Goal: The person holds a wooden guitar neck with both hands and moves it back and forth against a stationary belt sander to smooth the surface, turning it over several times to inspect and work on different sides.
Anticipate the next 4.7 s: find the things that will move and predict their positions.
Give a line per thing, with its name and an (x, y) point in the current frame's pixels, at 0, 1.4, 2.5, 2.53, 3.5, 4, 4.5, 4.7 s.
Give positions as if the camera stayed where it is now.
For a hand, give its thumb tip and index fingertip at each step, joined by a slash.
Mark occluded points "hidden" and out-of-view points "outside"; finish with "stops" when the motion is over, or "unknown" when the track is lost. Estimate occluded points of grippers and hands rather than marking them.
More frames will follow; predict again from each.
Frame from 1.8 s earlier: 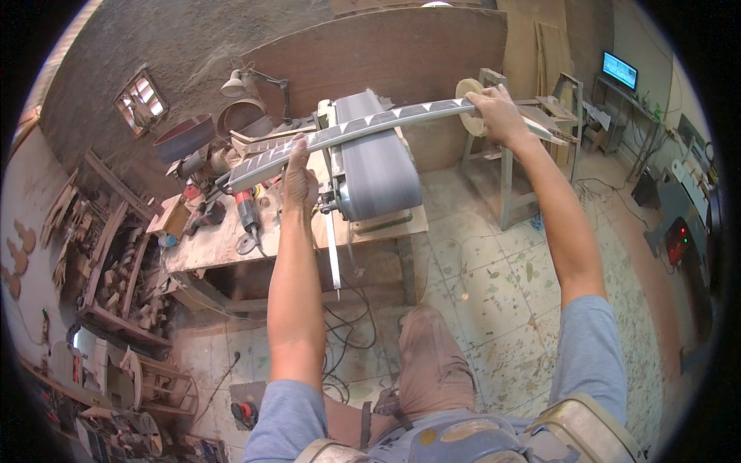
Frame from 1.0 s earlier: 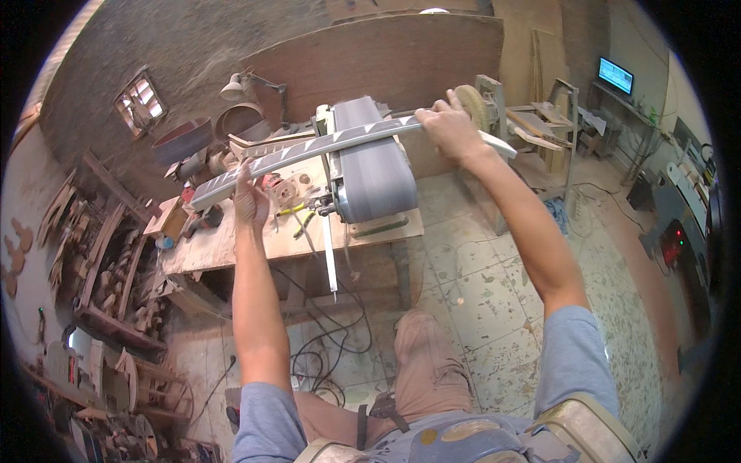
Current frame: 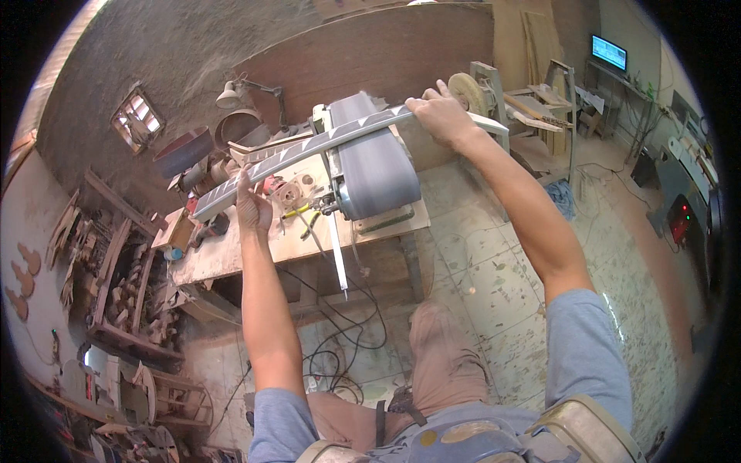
wooden guitar neck with dark inlaid fretboard: (324, 141) (408, 112) (324, 141) (323, 141) (318, 135) (342, 172) (352, 170) (357, 164)
left hand: (244, 173)/(251, 165) (283, 159)/(286, 146) (204, 209)/(210, 195) (202, 210)/(208, 195) (155, 197)/(153, 185) (170, 183)/(159, 187) (174, 184)/(172, 182) (176, 183)/(172, 178)
right hand: (425, 113)/(417, 108) (517, 104)/(496, 84) (428, 107)/(417, 101) (427, 108)/(416, 102) (460, 132)/(436, 121) (518, 187)/(475, 173) (522, 186)/(481, 176) (524, 187)/(488, 170)

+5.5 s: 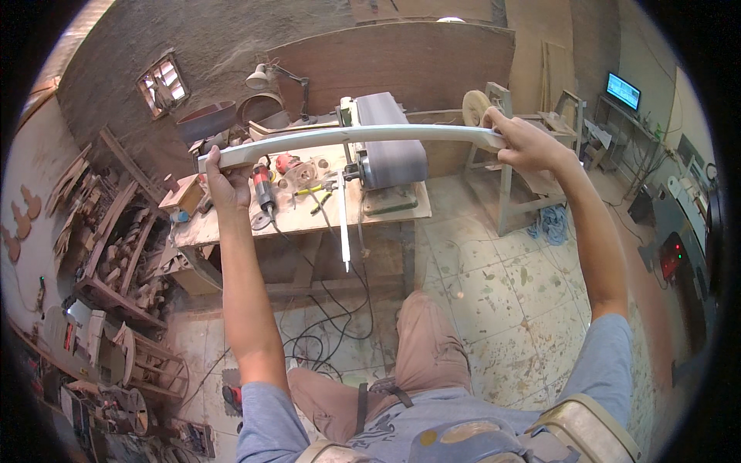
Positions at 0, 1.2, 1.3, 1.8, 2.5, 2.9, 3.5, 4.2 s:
wooden guitar neck with dark inlaid fretboard: (365, 133) (360, 146) (361, 145) (398, 120) (353, 128) (385, 120) (346, 129) (398, 116)
left hand: (215, 149)/(222, 148) (224, 179)/(232, 165) (226, 178)/(234, 164) (268, 148)/(277, 143) (223, 163)/(232, 158) (256, 146)/(265, 143) (221, 165)/(230, 159) (275, 140)/(281, 138)
right hand: (506, 154)/(491, 132) (485, 155)/(461, 128) (486, 155)/(463, 126) (500, 126)/(485, 104) (449, 127)/(431, 109) (483, 127)/(465, 105) (444, 125)/(427, 109) (498, 124)/(480, 103)

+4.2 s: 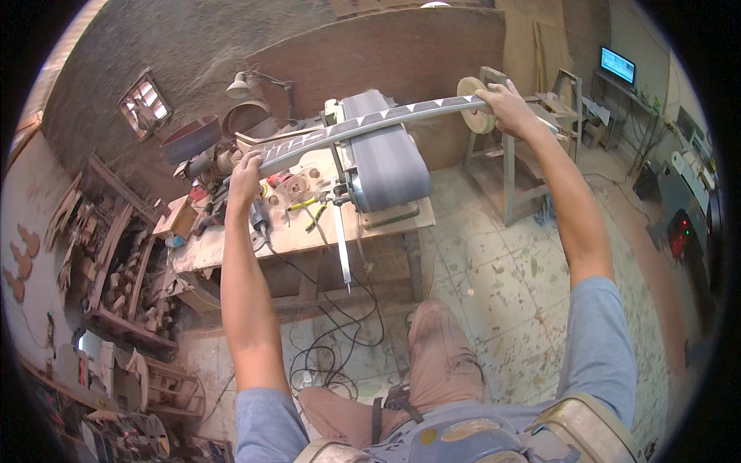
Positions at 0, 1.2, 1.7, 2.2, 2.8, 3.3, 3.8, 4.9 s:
wooden guitar neck with dark inlaid fretboard: (388, 117) (327, 138) (338, 133) (266, 259) (236, 295) (234, 288) (213, 283) (201, 269)
left hand: (255, 158)/(262, 154) (196, 197)/(205, 189) (177, 219)/(186, 212) (183, 244)/(203, 235) (177, 243)/(196, 234) (179, 232)/(200, 221) (184, 220)/(192, 212) (183, 206)/(192, 201)
right hand: (499, 115)/(477, 93) (424, 120)/(413, 112) (474, 99)/(446, 91) (400, 267)/(360, 246) (351, 381)/(324, 342) (330, 381)/(307, 350) (354, 450)/(249, 408) (330, 454)/(223, 428)

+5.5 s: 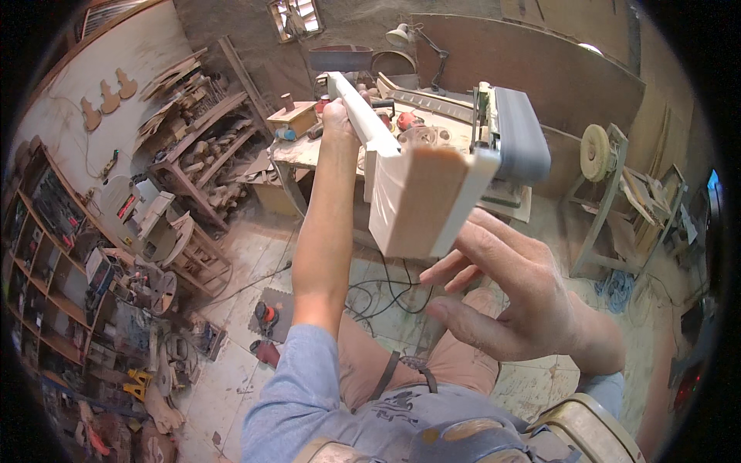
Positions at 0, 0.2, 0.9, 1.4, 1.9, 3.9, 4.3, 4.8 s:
wooden guitar neck with dark inlaid fretboard: (368, 122) (368, 127) (372, 133) (373, 134) (379, 151) (509, 115) (517, 118) (498, 113)
left hand: (345, 93)/(353, 91) (344, 100)/(356, 93) (319, 97)/(351, 84) (308, 98)/(351, 84) (323, 89)/(346, 82) (443, 115)/(446, 101) (463, 115)/(467, 99) (434, 83)/(438, 97)
right hand: (440, 306)/(424, 211) (441, 308)/(421, 210) (452, 294)/(455, 203) (460, 288)/(461, 197) (479, 312)/(460, 250) (593, 148)/(601, 140) (599, 162)/(595, 138) (594, 155)/(583, 129)

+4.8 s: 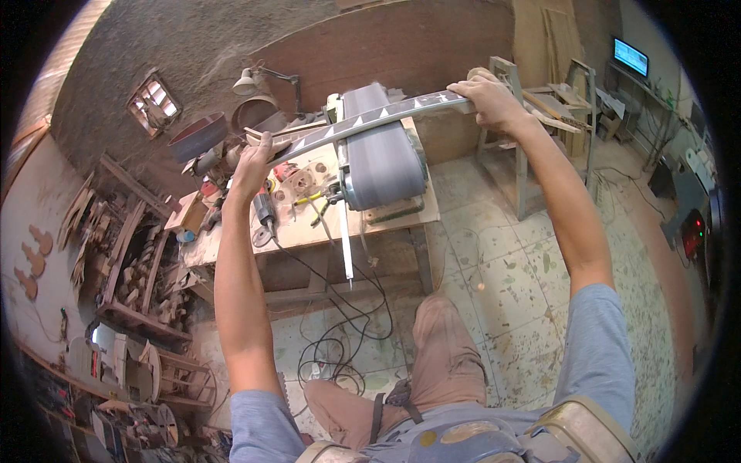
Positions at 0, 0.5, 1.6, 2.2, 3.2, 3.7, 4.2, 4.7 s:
wooden guitar neck with dark inlaid fretboard: (351, 127) (403, 108) (323, 136) (349, 152) (324, 164) (329, 169) stops
left hand: (271, 134)/(286, 143) (329, 102)/(340, 119) (236, 147)/(256, 159) (267, 165)/(264, 180) (242, 184)/(239, 192) (246, 189)/(250, 203) (241, 184)/(239, 189) (244, 193)/(250, 204)
right hand: (482, 108)/(456, 87) (523, 102)/(503, 78) (453, 115)/(430, 98) (502, 133)/(470, 109) (462, 128)/(445, 108) (490, 148)/(464, 136) (463, 127)/(449, 108) (494, 152)/(468, 137)

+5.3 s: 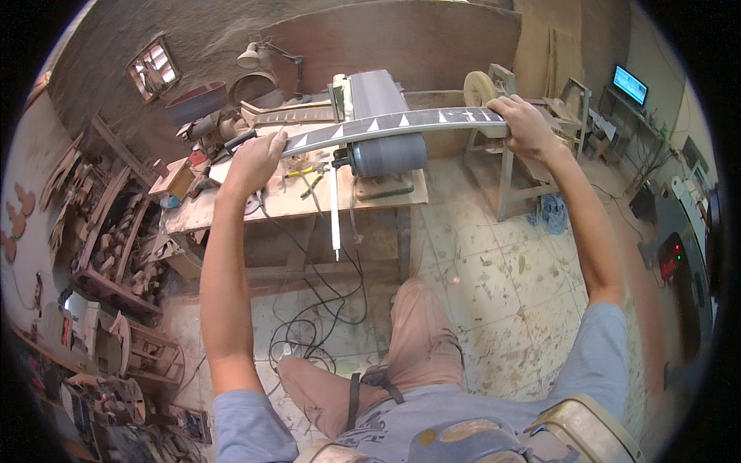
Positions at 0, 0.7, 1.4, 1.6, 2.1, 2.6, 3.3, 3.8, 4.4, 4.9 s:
wooden guitar neck with dark inlaid fretboard: (370, 127) (355, 126) (337, 134) (333, 130) (348, 135) (425, 126) (433, 120) (433, 118) (419, 128) (426, 119)
left hand: (286, 132)/(280, 144) (272, 132)/(270, 137) (242, 148)/(246, 159) (240, 145)/(238, 151) (261, 151)/(256, 171) (331, 132)/(327, 138) (344, 135)/(341, 130) (346, 127)/(338, 128) (321, 145)/(320, 155) (335, 122)/(325, 123)
right hand: (509, 128)/(496, 109) (495, 114)/(488, 98) (474, 134)/(460, 113) (463, 115)/(458, 98) (497, 136)/(479, 118) (552, 130)/(539, 111) (557, 122)/(545, 103) (556, 119)/(547, 100) (556, 135)/(544, 121) (556, 120)/(551, 101)

